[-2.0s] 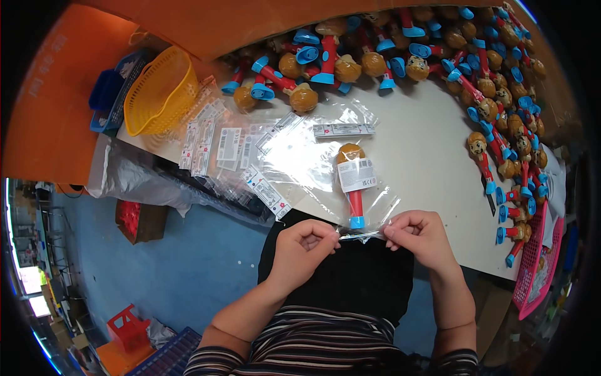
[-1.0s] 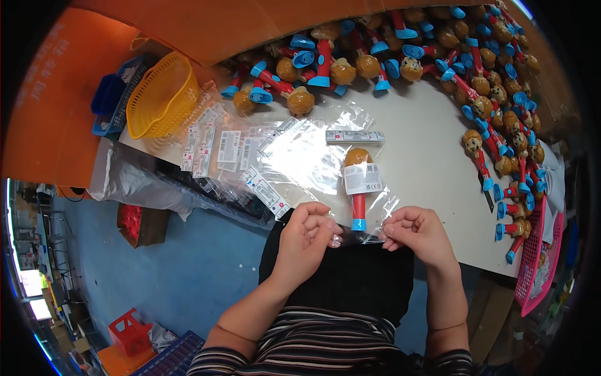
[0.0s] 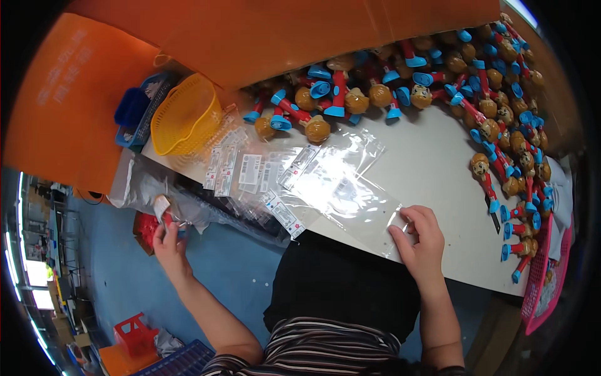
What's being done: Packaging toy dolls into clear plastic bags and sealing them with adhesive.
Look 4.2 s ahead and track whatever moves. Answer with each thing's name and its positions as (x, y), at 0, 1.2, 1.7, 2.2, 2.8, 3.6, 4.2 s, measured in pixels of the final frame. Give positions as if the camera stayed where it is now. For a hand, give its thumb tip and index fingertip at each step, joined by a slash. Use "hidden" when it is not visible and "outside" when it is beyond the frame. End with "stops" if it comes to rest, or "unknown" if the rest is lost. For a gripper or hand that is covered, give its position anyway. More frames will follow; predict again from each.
clear plastic bag with label: (344, 195) (365, 190) (368, 186) (363, 189) (368, 185) (382, 195) (386, 198)
red and blue toy doll with brown head: (485, 181) (485, 181) (485, 181) (455, 208) (412, 238) (404, 230) (401, 226)
left hand: (173, 220)/(167, 217) (394, 247)/(391, 225) (375, 230)/(378, 220) (383, 231)/(382, 227) (387, 227)/(385, 222) (408, 243)/(409, 236) (415, 248)/(418, 240)
right hand: (394, 229)/(405, 214) (401, 225)/(410, 222) (467, 205)/(475, 198) (461, 228)/(467, 217) (427, 257)/(422, 252) (420, 251)/(424, 246) (420, 260)/(432, 245)

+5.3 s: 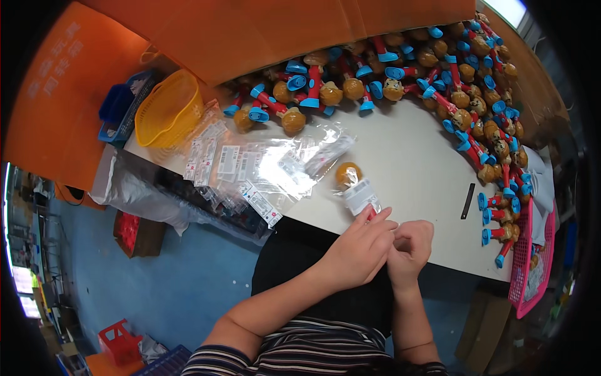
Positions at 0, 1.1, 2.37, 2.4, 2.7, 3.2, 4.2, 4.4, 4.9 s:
clear plastic bag with label: (358, 195) (375, 195) (381, 196) (383, 196) (386, 192) (386, 191) (375, 206) (380, 204) (391, 206)
red and blue toy doll with brown head: (361, 196) (377, 190) (381, 191) (383, 191) (386, 189) (386, 191) (376, 200) (380, 200) (392, 204)
thin adhesive backing strip: hidden hidden (375, 258) (373, 255) (300, 238) hidden hidden hidden hidden
left hand: (387, 248)/(392, 236) (350, 239)/(352, 225) (367, 264)/(367, 260) (364, 265)/(363, 261) (276, 233)/(273, 234) (147, 108)/(145, 110) (344, 252)/(355, 242) (349, 256)/(361, 245) (358, 262)/(368, 253)
right hand: (389, 235)/(398, 225) (385, 235)/(392, 222) (392, 246)/(400, 246) (396, 244)/(403, 246) (399, 243)/(408, 246) (398, 242)/(408, 245) (406, 259)/(410, 256) (409, 261)/(413, 252) (398, 262)/(396, 255)

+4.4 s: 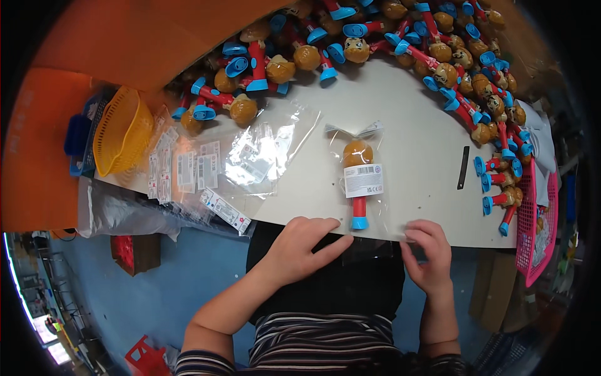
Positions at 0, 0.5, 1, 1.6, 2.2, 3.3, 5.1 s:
clear plastic bag with label: (361, 186) (374, 186) (377, 186) (367, 194) (369, 198) (369, 205) (377, 211)
red and blue toy doll with brown head: (359, 183) (374, 185) (377, 185) (367, 194) (369, 198) (368, 206) (375, 218)
left hand: (335, 249)/(345, 237) (345, 255)/(353, 246) (360, 249)/(373, 237) (340, 263)/(353, 251) (339, 260)/(351, 252) (328, 269)/(349, 260) (343, 263)/(340, 264)
right hand: (404, 244)/(406, 235) (391, 246)/(388, 241) (394, 247)/(392, 241) (386, 258)/(389, 250) (388, 259)/(392, 252) (387, 260)/(387, 256) (387, 270)/(390, 260)

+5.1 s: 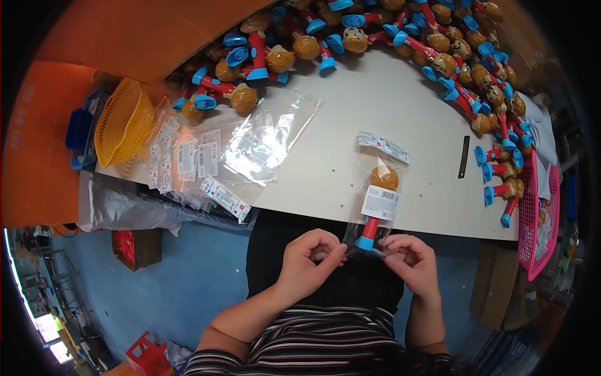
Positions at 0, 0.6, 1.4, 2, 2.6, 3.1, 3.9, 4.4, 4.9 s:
clear plastic bag with label: (378, 199) (385, 199) (382, 194) (384, 194) (386, 196) (389, 198) (252, 226) (161, 195) hidden
red and blue toy doll with brown head: (377, 206) (383, 206) (381, 201) (383, 201) (386, 200) (387, 202) (254, 236) (162, 195) hidden
left hand: (344, 251)/(341, 253) (345, 248)/(340, 245) (354, 236)/(351, 236) (357, 238)/(356, 236) (358, 237)/(353, 237) (358, 236)/(357, 236) (226, 269)/(224, 261) (175, 203)/(176, 204) (210, 178)/(168, 162)
right hand: (388, 259)/(391, 250) (395, 245)/(388, 240) (401, 244)/(409, 232) (389, 257)/(397, 240) (396, 255)/(401, 253) (396, 247)/(403, 234) (404, 246)/(401, 228) (384, 243)/(378, 239) (326, 199)/(320, 172)

